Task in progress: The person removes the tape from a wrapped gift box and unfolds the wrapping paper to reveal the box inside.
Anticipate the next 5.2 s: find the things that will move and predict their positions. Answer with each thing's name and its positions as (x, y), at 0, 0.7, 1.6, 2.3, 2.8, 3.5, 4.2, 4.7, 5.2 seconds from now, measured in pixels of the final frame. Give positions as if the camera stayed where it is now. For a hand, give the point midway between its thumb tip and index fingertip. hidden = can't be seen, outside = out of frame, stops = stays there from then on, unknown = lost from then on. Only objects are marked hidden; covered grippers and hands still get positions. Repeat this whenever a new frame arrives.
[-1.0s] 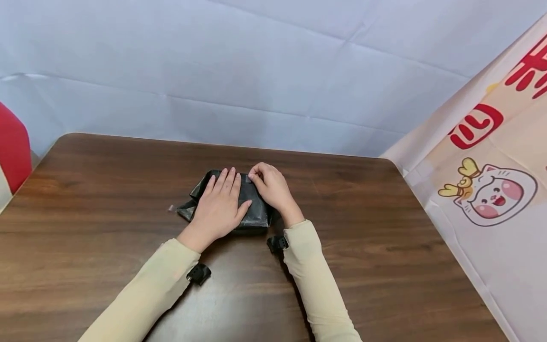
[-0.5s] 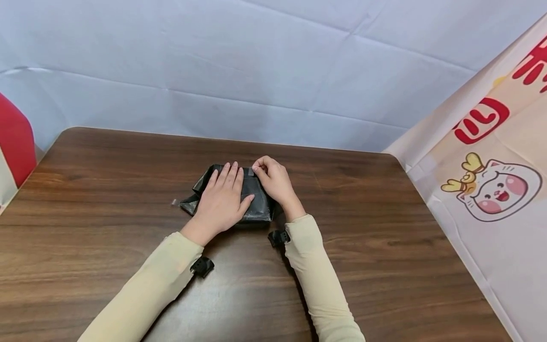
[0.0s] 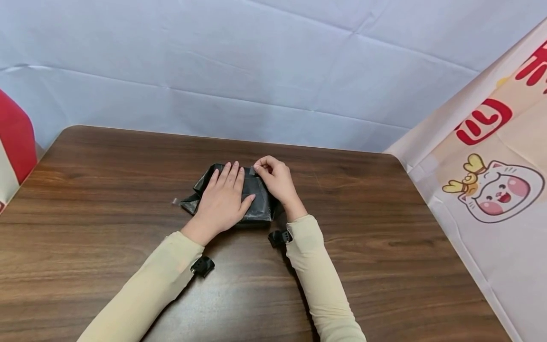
black wrapping paper: (246, 197) (246, 196) (236, 236) (237, 240) (238, 234) (237, 232) (238, 227) stops
right hand: (261, 166) (269, 184) (277, 282) (276, 255) (276, 245) (282, 211) (279, 192) (276, 173) (274, 170)

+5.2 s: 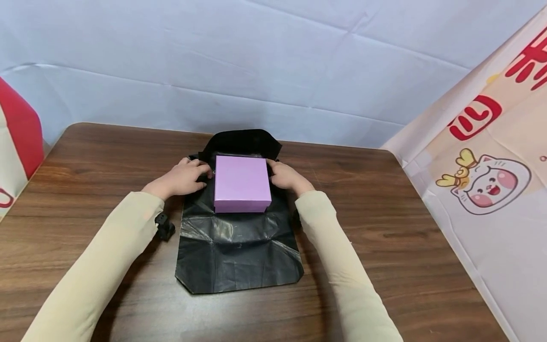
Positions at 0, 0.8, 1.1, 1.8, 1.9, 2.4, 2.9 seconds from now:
left hand: (216, 180) (217, 166) (217, 164) (216, 162) (214, 166) (208, 207) (209, 213)
right hand: (274, 166) (268, 161) (265, 158) (269, 156) (270, 160) (276, 196) (279, 234)

